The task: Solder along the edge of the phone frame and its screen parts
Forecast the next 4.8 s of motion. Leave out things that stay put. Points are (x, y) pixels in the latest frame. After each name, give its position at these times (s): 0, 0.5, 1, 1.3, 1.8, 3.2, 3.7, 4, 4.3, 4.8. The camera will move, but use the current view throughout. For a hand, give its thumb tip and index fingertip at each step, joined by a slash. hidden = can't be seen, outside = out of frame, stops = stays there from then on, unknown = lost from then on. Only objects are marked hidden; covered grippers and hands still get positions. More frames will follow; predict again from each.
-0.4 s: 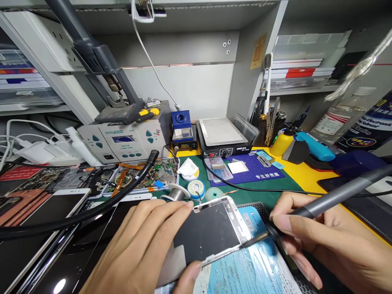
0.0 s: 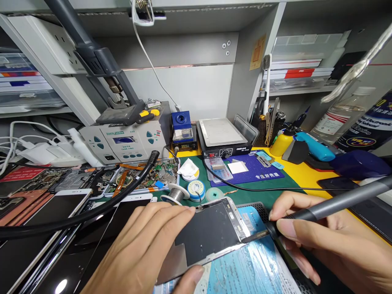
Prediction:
gray soldering iron: (318, 211) (325, 203) (329, 200) (330, 204) (335, 216) (340, 199) (344, 198) (346, 198) (349, 197) hidden
phone screen assembly: (197, 238) (198, 234) (199, 231) (199, 231) (199, 231) (181, 219) (176, 237) (176, 242) (175, 250) (175, 288)
left hand: (183, 249)/(193, 214) (186, 249)/(195, 222) (185, 252)/(194, 225) (180, 250)/(196, 226) (182, 252)/(195, 227) (169, 228)/(188, 220) (159, 215)/(159, 245) (156, 217)/(149, 255) (157, 218)/(152, 255) (165, 240)/(170, 265)
right hand: (271, 218)/(273, 231) (276, 210)/(273, 223) (274, 205)/(279, 225) (277, 207)/(274, 223) (283, 220)/(269, 223) (298, 188)/(287, 202) unknown

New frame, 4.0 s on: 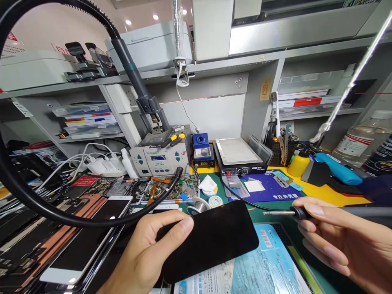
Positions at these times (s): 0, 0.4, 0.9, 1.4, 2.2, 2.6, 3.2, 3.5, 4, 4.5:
gray soldering iron: (350, 217) (353, 216) (362, 252) (350, 253) outside (366, 284) (369, 263) (370, 259) (372, 257) outside
phone screen assembly: (207, 240) (207, 245) (212, 267) (232, 245) (245, 279) (240, 266) (236, 283) (239, 288) (239, 288) outside
left hand: (193, 218)/(186, 249) (194, 219)/(189, 249) (203, 232)/(203, 257) (226, 227)/(234, 221) (220, 253)/(259, 271) (230, 252)/(257, 267) (248, 244)/(245, 243) (251, 245)/(246, 242) (255, 247)/(248, 245) (244, 274)/(267, 284)

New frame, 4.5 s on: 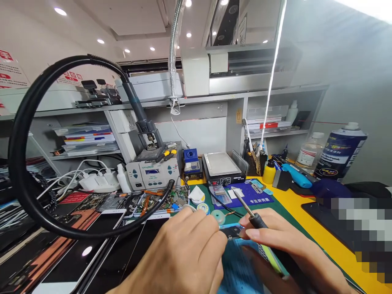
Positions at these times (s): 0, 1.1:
gray soldering iron: (279, 251) (280, 240)
left hand: (212, 241)/(228, 249) (216, 222)/(210, 194)
right hand: (250, 244)/(244, 234) (249, 224)/(248, 216)

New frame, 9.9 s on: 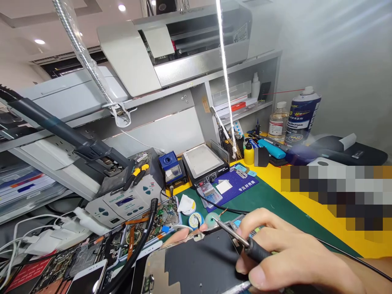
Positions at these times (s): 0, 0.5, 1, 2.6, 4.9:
gray soldering iron: (269, 262) (272, 245) (272, 242) (251, 174) (249, 174)
phone screen assembly: (199, 265) (198, 269) (198, 246) outside (194, 280)
right hand: outside/(250, 289) (250, 282)/(232, 222) (241, 268)/(226, 212) (226, 181)/(220, 183) (225, 182)/(220, 183)

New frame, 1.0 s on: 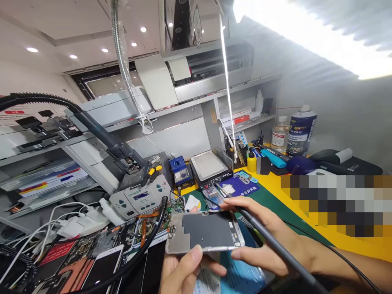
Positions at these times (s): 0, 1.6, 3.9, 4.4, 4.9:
gray soldering iron: (263, 230) (252, 179) stops
phone screen assembly: (204, 232) (196, 284) (199, 263) (200, 266) (201, 275)
left hand: (204, 236)/(201, 218) (191, 262)/(177, 277) (243, 279)/(237, 261) (242, 281)/(237, 260) (250, 287)/(247, 268)
right hand: (239, 253)/(227, 204) (229, 184)/(224, 185) stops

